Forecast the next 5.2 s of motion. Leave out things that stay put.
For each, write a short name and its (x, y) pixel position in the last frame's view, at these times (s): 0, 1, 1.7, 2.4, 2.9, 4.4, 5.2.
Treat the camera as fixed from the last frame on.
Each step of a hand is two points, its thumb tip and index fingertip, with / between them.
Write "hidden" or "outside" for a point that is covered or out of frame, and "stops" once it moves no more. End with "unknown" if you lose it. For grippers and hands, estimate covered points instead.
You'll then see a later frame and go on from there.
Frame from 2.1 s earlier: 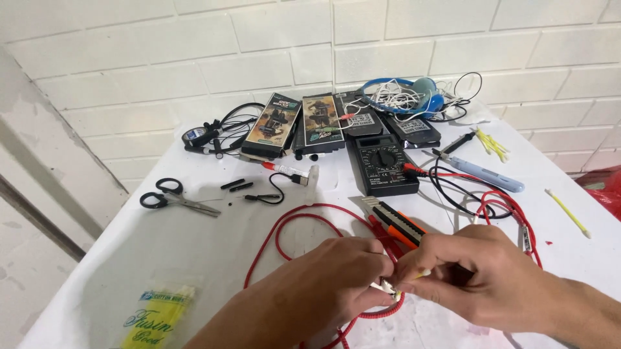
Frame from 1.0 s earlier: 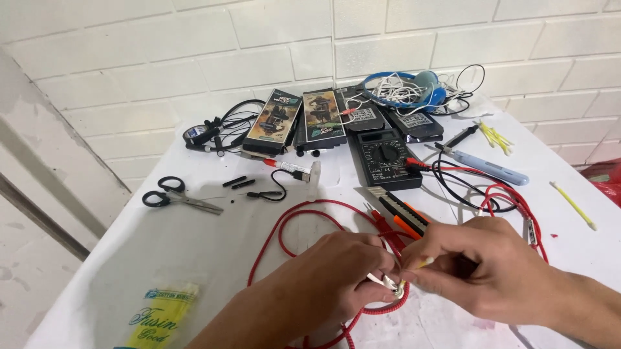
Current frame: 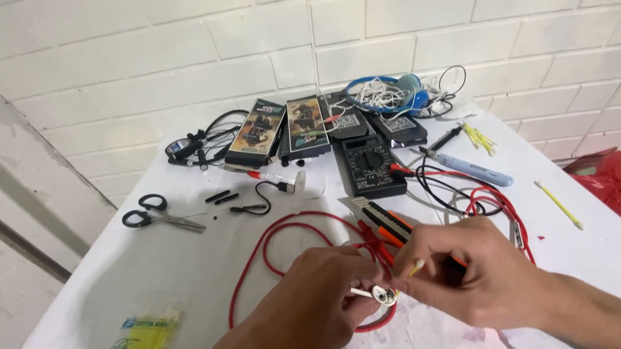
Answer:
white earbud with red cable: (380, 294) (385, 286) (386, 286) (383, 287) (382, 285) (382, 292) (374, 264)
yellow cotton swab: (408, 274) (413, 278) (410, 263) (412, 267) (408, 273) (408, 271) (428, 219)
left hand: (376, 308)/(385, 287) (395, 294)/(394, 274) (393, 299)/(390, 237) (390, 295)/(387, 246) (394, 296)/(381, 241) (391, 307)/(378, 226) (386, 277)/(369, 211)
right hand: (393, 283)/(436, 279) (393, 285)/(408, 289) (398, 266)/(413, 276) (398, 270)/(411, 277) (394, 280)/(411, 285) (397, 277)/(406, 280) (417, 226)/(428, 230)

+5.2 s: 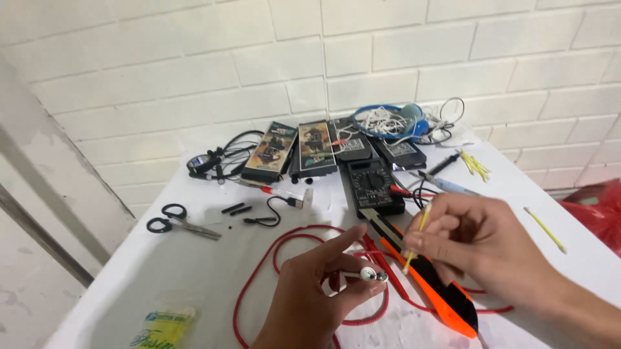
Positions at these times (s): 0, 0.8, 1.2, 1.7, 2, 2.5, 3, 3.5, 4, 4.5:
white earbud with red cable: (369, 274) (356, 261) (375, 281) (381, 288) (382, 289) (383, 291) (387, 295) (388, 297) (375, 291) (352, 253)
yellow cotton swab: (417, 236) (392, 282) (411, 268) (413, 270) (418, 270) (411, 278) (414, 277) (415, 262) (415, 249) (411, 240)
left hand: (379, 286)/(367, 227) (366, 267)/(350, 219) (386, 292)/(364, 224) (391, 302)/(375, 232) (394, 304)/(375, 233) (394, 307)/(380, 236) (393, 306)/(383, 239) (399, 312)/(383, 237) (393, 293)/(385, 261) (366, 262)/(353, 212)
right hand: (407, 242)/(417, 245) (385, 293)/(381, 295) (400, 280)/(403, 277) (403, 281)/(406, 280) (411, 274)/(411, 273) (402, 285)/(404, 284) (402, 283)/(402, 281) (400, 288)/(395, 283) (409, 244)/(381, 255) (424, 248)/(410, 233)

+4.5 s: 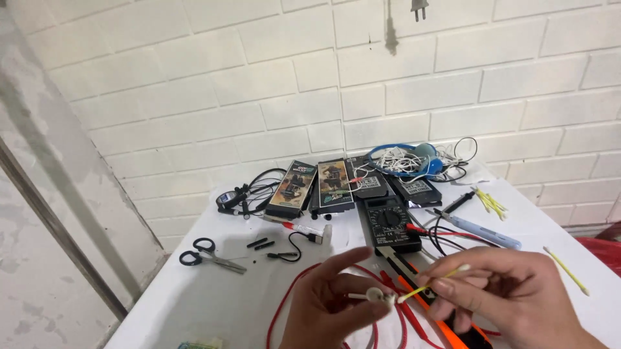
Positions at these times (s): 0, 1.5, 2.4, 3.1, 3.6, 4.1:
white earbud with red cable: (376, 295) (389, 305) (402, 310) (409, 297) stops
yellow cotton swab: (433, 283) outside stops
left hand: (389, 304)/(375, 253) (400, 314)/(396, 269) (389, 308)/(400, 305) (414, 313)/(407, 322) (406, 304)/(404, 294) (404, 302)/(417, 304)
right hand: (446, 292)/(432, 276) (407, 333)/(396, 301) (419, 320)/(398, 294) (421, 306)/(404, 278) (426, 301)/(415, 286) (426, 303)/(411, 288)

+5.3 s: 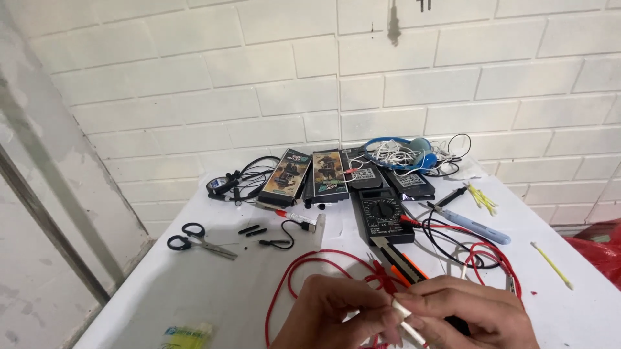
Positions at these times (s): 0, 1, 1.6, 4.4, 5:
white earbud with red cable: (401, 311) (400, 310) (400, 319) (403, 318) (390, 292)
left hand: (402, 312)/(393, 341) (399, 320)/(401, 319) (411, 321)/(417, 306) (398, 320)/(395, 311) (405, 248)/(398, 236)
right hand: (409, 320)/(399, 304) (426, 333)/(398, 307) (434, 336)/(429, 322) (416, 329)/(409, 310) (454, 149)/(465, 315)

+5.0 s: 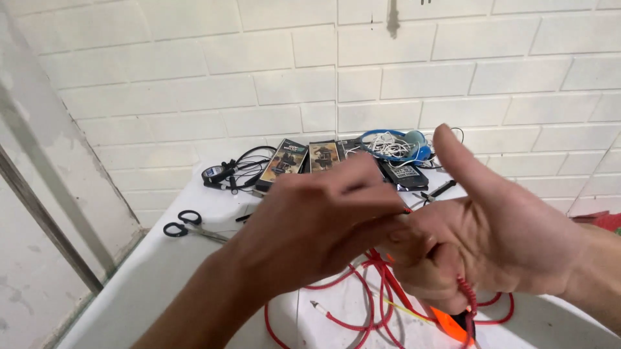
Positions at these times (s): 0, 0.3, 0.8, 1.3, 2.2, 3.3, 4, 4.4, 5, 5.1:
white earbud with red cable: (383, 274) (377, 263) (368, 244) (322, 216) (370, 250) (372, 264) (370, 271) (368, 273) (374, 268) (374, 267)
yellow cotton swab: (408, 310) (408, 310) (408, 310) (404, 313) (396, 247) (388, 261) (389, 268) (387, 272) (406, 270) (405, 269)
left hand: (401, 227)/(394, 217) (387, 257)/(378, 267) (365, 238)/(376, 237) (314, 206)/(336, 209) (374, 265)/(371, 251) (381, 275)/(372, 256) (386, 279)/(380, 269) (384, 279)/(381, 269) (370, 266)/(377, 256) (370, 265)/(375, 258)
right hand: (447, 136)/(454, 289) (417, 181)/(429, 301) (399, 191)/(357, 259) (390, 306)/(400, 297) (403, 251)/(390, 243) (395, 264)/(386, 265) (392, 269)/(386, 278) (393, 275)/(384, 281) (390, 265)/(384, 272) (392, 268)/(384, 272)

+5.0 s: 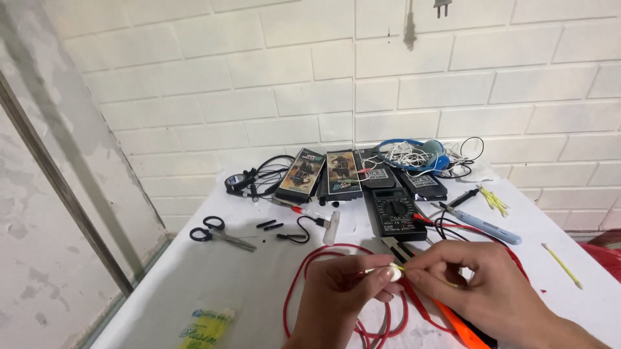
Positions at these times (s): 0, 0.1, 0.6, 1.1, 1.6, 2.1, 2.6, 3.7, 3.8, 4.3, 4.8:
white earbud with red cable: (393, 273) (393, 272) (385, 261) (395, 269) (385, 254) (381, 256) (374, 256) (385, 263) (384, 265) (389, 270) (390, 265)
yellow cotton swab: (425, 276) (423, 275) (423, 260) (427, 263) (423, 268) (426, 267) (432, 263) (434, 279) (433, 270) (440, 260) (441, 272)
left hand: (389, 271)/(396, 262) (389, 269)/(394, 263) (374, 260)/(385, 251) (388, 271)/(393, 272) (387, 266)/(387, 274) (390, 269)/(376, 275) (388, 265)/(383, 269) (394, 278)/(396, 278) (398, 276)/(398, 281) (401, 282)/(379, 298) (397, 278)/(388, 285)
right hand: (409, 271)/(403, 278) (411, 274)/(403, 278) (412, 261)/(407, 266) (408, 269)/(403, 267) (416, 274)/(402, 262) (412, 269)/(403, 262) (417, 264)/(409, 260) (414, 279)/(405, 273) (418, 275)/(408, 265) (425, 268)/(417, 259) (419, 272)/(410, 264)

